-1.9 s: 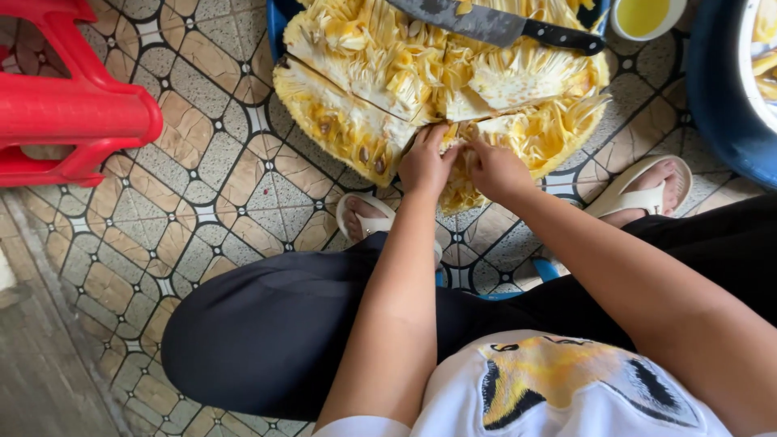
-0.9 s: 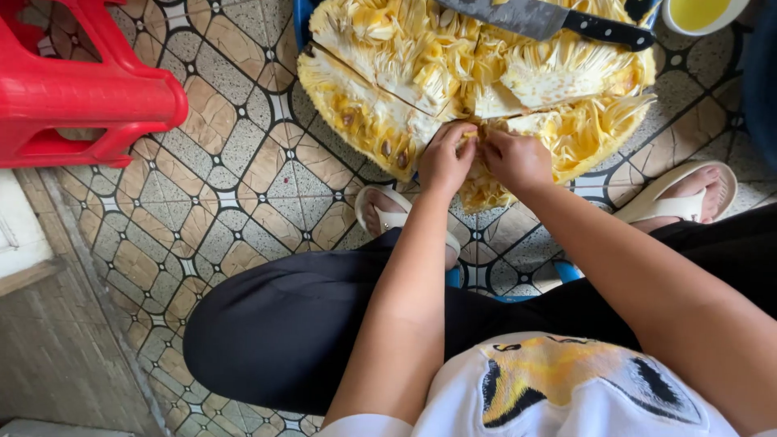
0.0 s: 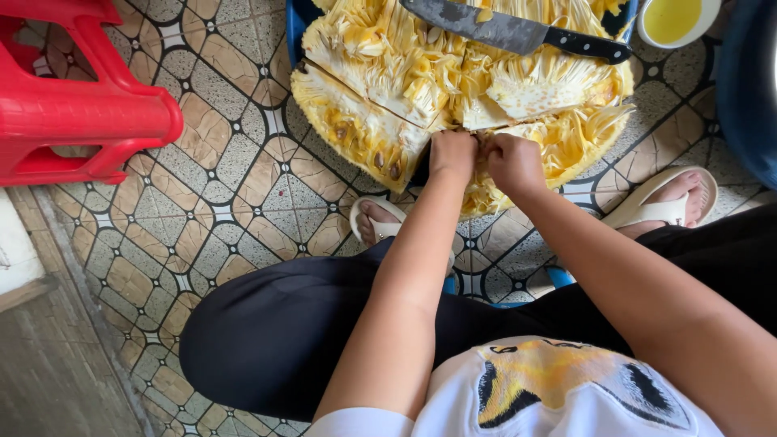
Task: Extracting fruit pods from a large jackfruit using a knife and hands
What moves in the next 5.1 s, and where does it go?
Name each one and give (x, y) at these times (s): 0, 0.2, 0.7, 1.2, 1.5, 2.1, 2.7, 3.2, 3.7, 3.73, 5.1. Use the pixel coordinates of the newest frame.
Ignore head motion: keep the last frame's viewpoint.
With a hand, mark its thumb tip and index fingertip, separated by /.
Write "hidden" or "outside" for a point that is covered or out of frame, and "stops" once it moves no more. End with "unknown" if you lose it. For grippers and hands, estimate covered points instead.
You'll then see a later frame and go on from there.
yellow jackfruit pod: hidden hidden hidden (435, 163) (405, 134) (466, 132) (476, 138) (418, 126) (474, 134) (473, 135) hidden
left hand: (464, 150)/(464, 160) (460, 150)/(461, 159) (447, 172)/(450, 167) (450, 168)/(439, 163) (425, 134)/(410, 115) (453, 105)/(437, 71) (475, 116)/(458, 86) (410, 112)/(400, 94) (467, 103)/(454, 80) (470, 105)/(458, 81) (475, 166)/(469, 167)
right hand: (490, 152)/(483, 153) (489, 156)/(483, 152) (487, 152)/(479, 151) (490, 149)/(481, 150) (492, 117)/(484, 108) (515, 179)/(517, 175) (485, 179)/(492, 166) (510, 175)/(509, 192) (502, 158)/(505, 132) (496, 167)/(500, 139) outside

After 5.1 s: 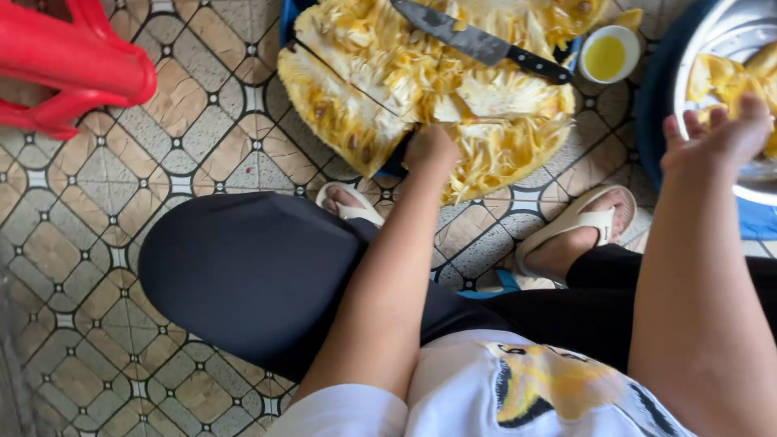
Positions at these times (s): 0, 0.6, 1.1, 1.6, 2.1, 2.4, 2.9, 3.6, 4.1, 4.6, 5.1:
black-handled kitchen knife: (483, 44) (483, 44) (474, 54) (460, 149) (464, 166) (461, 170) (460, 172) (449, 173) (444, 166) (467, 176) (468, 167)
left hand: (447, 146)/(440, 148) (434, 101)/(429, 99) (437, 110)/(445, 103) (428, 140)/(428, 124) (427, 127)/(433, 133) (440, 134)/(443, 142) (443, 131)/(444, 139) (440, 118)/(442, 128) (444, 116)/(446, 128) (457, 122)/(456, 134) (445, 108)/(433, 94)
right hand: (736, 104)/(719, 108) (509, 109)/(501, 97) (511, 78)/(515, 71) (490, 194)/(486, 164) (477, 205)/(500, 185) (469, 204)/(478, 217) (458, 208)/(477, 214) (445, 194)/(454, 201) (439, 182)/(444, 197) (461, 183)/(464, 204) (474, 161)/(470, 190)

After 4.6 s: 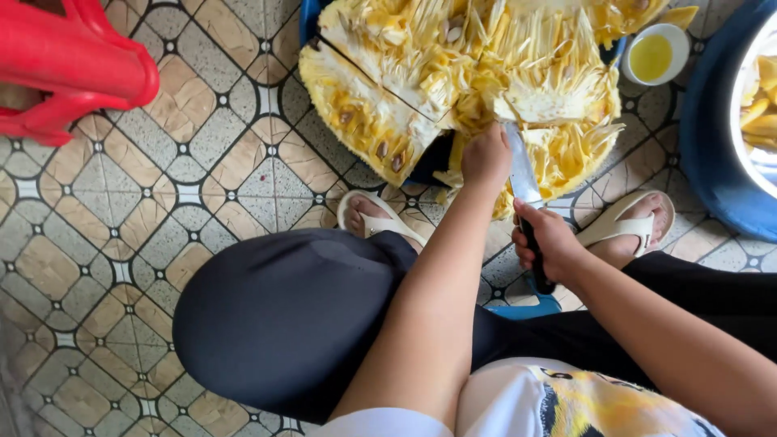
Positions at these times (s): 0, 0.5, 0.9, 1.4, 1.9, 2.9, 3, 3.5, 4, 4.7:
black-handled kitchen knife: (526, 192) (529, 182) (521, 169) (524, 155) (547, 172) (661, 140) (632, 149) (606, 156) (601, 153) (557, 158)
left hand: (502, 128)/(499, 141) (490, 114)/(477, 98) (492, 118)/(488, 110) (490, 116)/(488, 111) (490, 125)/(485, 123) (510, 98)/(515, 98) (512, 100)/(524, 91) (531, 90)/(547, 74) (505, 97)/(502, 92) (497, 113)/(492, 106)
right hand: (514, 197)/(516, 220) (530, 174)/(524, 205) (504, 185)/(515, 196) (504, 178)/(519, 187) (541, 186)/(551, 196) (638, 181)/(630, 168) (616, 181)/(610, 178) (615, 175)/(605, 197) (609, 173)/(602, 196) (572, 183)/(573, 192)

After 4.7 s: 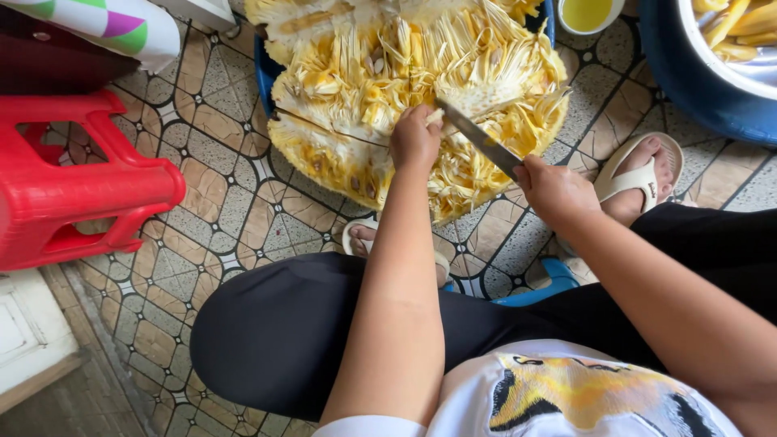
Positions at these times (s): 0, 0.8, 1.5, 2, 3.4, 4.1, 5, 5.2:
black-handled kitchen knife: (495, 151) (480, 146) (461, 171) (525, 95) (541, 135) (539, 88) (543, 80) (549, 60)
small white jackfruit core piece: (433, 117) (387, 121) (418, 125) hidden hidden hidden hidden hidden
left hand: (438, 124)/(432, 119) (404, 117)/(398, 112) (422, 127)/(415, 119) (341, 117)/(328, 83) (482, 100)/(471, 80) (479, 115)/(466, 93) (472, 122)/(457, 122) (450, 116)/(449, 130)
right hand: (518, 169)/(530, 175) (502, 163)/(506, 172) (478, 183)/(486, 189) (544, 127)/(534, 130) (559, 151)/(558, 172) (567, 94)/(581, 107) (581, 76)/(598, 73) (592, 50)/(616, 37)

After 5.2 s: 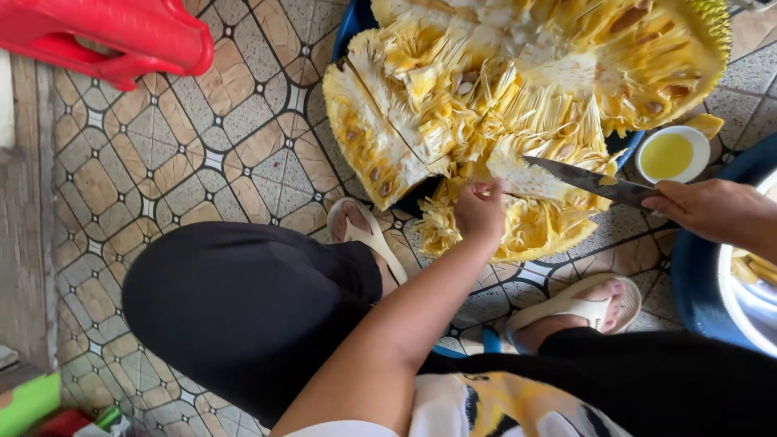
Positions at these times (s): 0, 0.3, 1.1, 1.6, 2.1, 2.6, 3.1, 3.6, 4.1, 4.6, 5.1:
black-handled kitchen knife: (607, 186) (571, 181) (560, 178) (575, 185) (580, 195) (602, 209) (598, 225) (573, 232) (599, 192) (539, 119) (561, 128)
large white jackfruit core piece: (529, 177) (522, 180) (529, 186) (530, 183) (526, 188) (525, 193) (523, 190) (530, 211) (516, 233) (522, 223) (528, 213)
left hand: (498, 179)/(488, 189) (498, 187)/(501, 192) (503, 188)/(495, 201) (507, 181)/(493, 198) (508, 186)/(500, 203) (508, 191)/(499, 208) (504, 196)/(497, 213) (513, 211)/(497, 227) (515, 250)/(520, 243) (512, 219)/(551, 182) (526, 231)/(518, 215)
right hand: (647, 206)/(671, 207) (607, 201)/(618, 202) (585, 184)/(595, 189) (599, 192)/(621, 207) (602, 204)/(612, 212) (620, 213)/(626, 223) (612, 239)/(621, 251) (596, 246)/(599, 258) (622, 219)/(626, 224) (568, 139)/(556, 115) (537, 233)/(545, 224)

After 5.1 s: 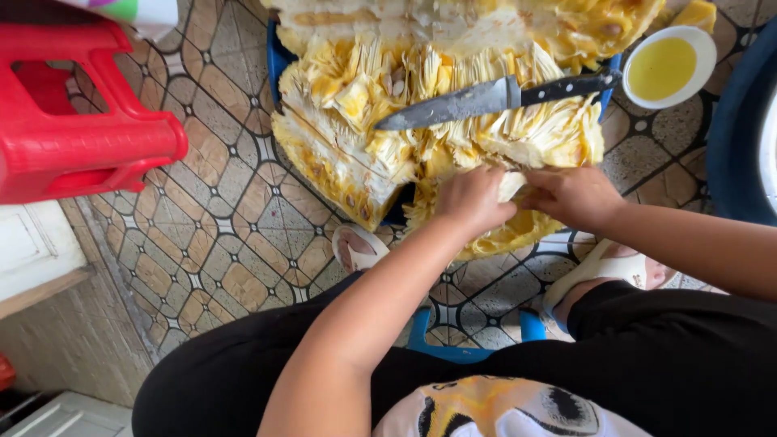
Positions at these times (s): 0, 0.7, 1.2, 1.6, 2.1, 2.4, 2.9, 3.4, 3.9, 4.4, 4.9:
black-handled kitchen knife: (498, 96) (498, 96) (498, 96) (498, 96) (498, 96) (503, 94) (605, 204) (584, 223) (547, 138) (437, 91) (444, 98)
large white jackfruit core piece: (510, 185) (491, 217) (505, 231) (502, 198) (479, 212) (481, 211) (499, 210) (487, 213) (315, 83) hidden hidden
left hand: (512, 205)/(500, 189) (506, 196)/(493, 211) (517, 201)/(507, 214) (513, 221)/(491, 213) (500, 209)/(482, 214) (497, 212)/(474, 214) (505, 226)/(486, 207) (504, 220)/(476, 217) (346, 97)/(310, 85) (442, 247)/(438, 225) (444, 202)/(453, 188)
right hand: (524, 204)/(532, 191) (512, 198)/(509, 183) (504, 199)/(517, 197) (504, 205)/(523, 205) (525, 168)/(512, 162) (539, 115)/(518, 90) (640, 217)/(653, 219) (605, 232)/(619, 245) (586, 171)/(592, 165) (526, 129)/(498, 103) (474, 216)/(470, 190)

